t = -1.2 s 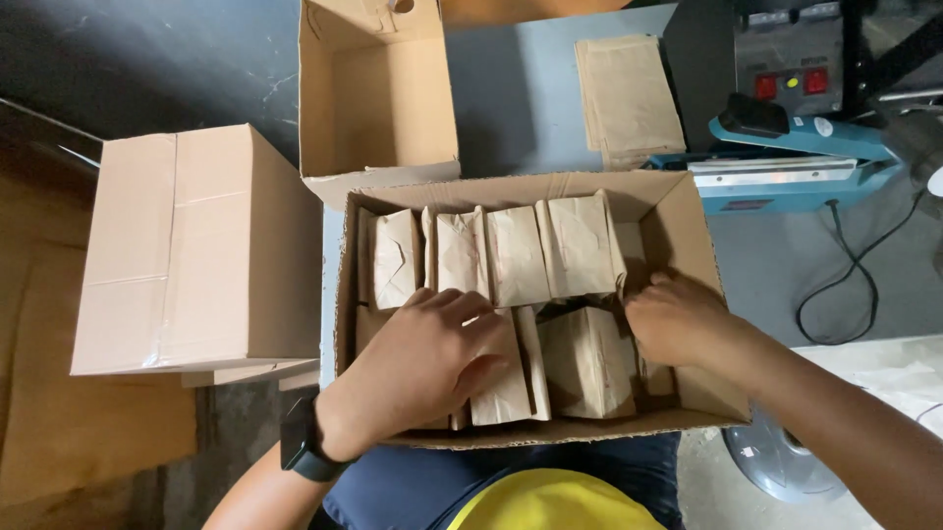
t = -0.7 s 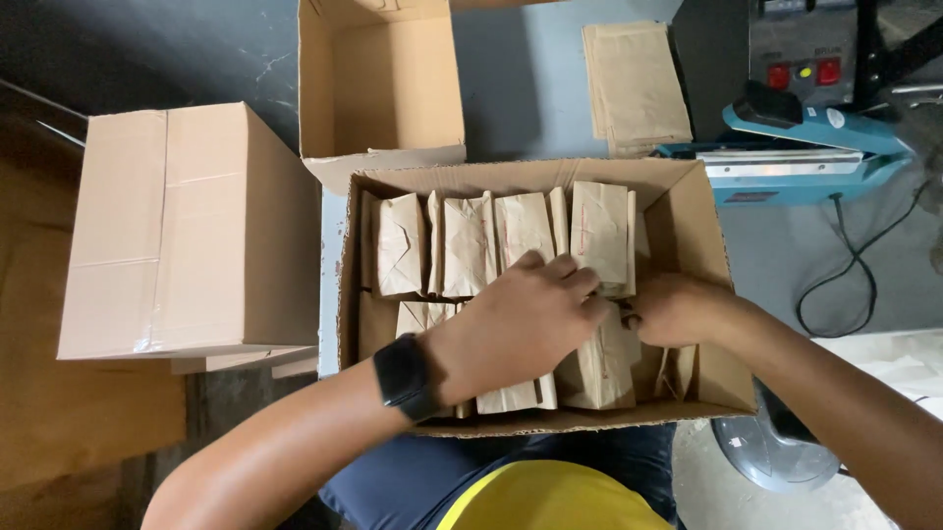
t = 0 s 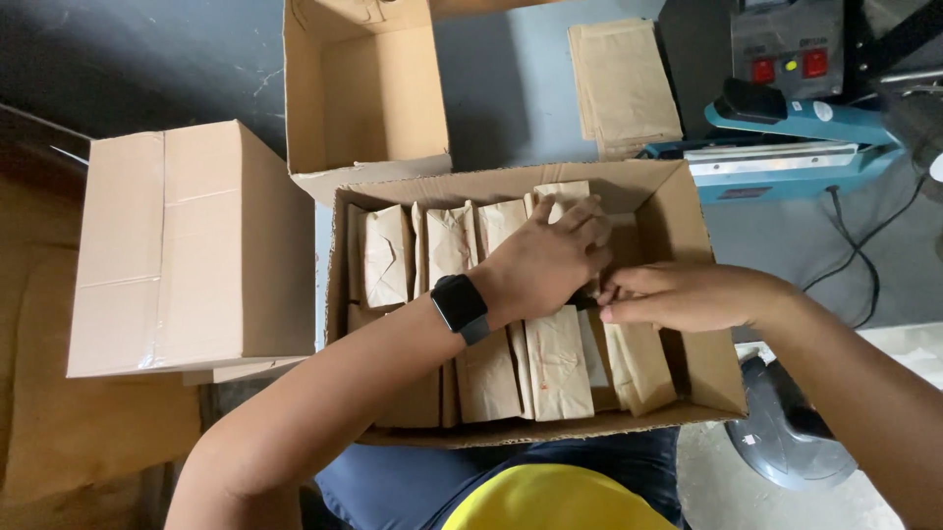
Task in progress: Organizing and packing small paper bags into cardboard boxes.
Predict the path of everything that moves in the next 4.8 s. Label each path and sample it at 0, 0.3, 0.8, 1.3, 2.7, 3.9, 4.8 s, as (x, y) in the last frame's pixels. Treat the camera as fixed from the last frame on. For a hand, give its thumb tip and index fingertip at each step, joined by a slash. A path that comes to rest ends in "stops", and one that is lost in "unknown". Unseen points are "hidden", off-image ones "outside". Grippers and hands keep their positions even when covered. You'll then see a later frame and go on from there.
small folded brown paper bag: (564, 364) (548, 369) (546, 377) (561, 363) (515, 361) (527, 363) (527, 363)
left hand: (575, 269)/(596, 251) (571, 273)/(593, 257) (548, 366)/(559, 358) (526, 363)/(550, 326) (429, 380)/(396, 333) (415, 346)/(383, 315) (420, 344)/(386, 315)
right hand: (598, 317)/(617, 311) (616, 344)/(604, 318) (609, 330)/(586, 300) (599, 360)/(610, 327) (538, 371)/(562, 370) (614, 244)/(614, 211) (599, 211)/(623, 204)

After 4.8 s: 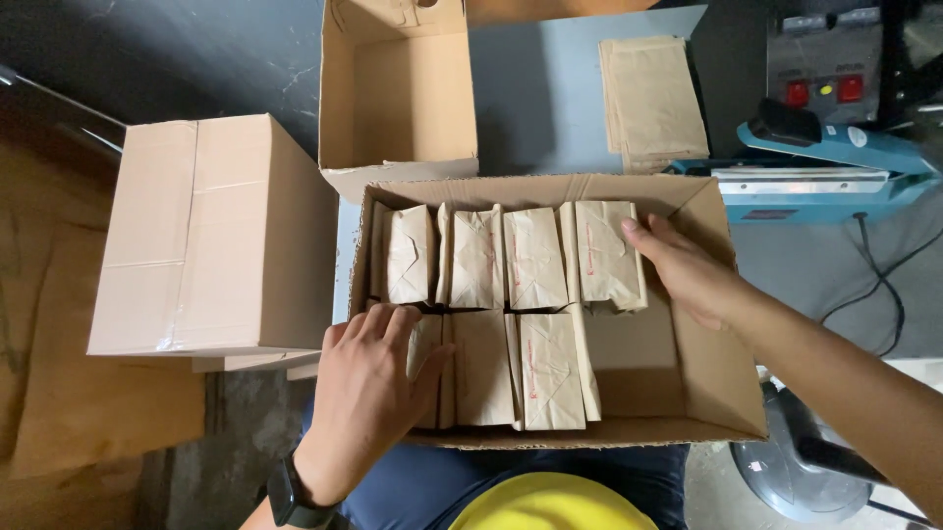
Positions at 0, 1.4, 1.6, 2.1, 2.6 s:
large open cardboard box: (547, 312) (495, 302) stops
small folded brown paper bag: (553, 370) (502, 354) stops
small folded brown paper bag: (609, 255) (577, 238) stops
left hand: (448, 345)/(416, 313) (306, 374)/(305, 319) (307, 371)/(309, 317) (278, 383)/(320, 332) (290, 385)/(320, 347)
right hand: (630, 227)/(651, 221) (661, 315)/(652, 270) (662, 310)/(657, 264) (680, 310)/(667, 280) (751, 300)/(748, 253)

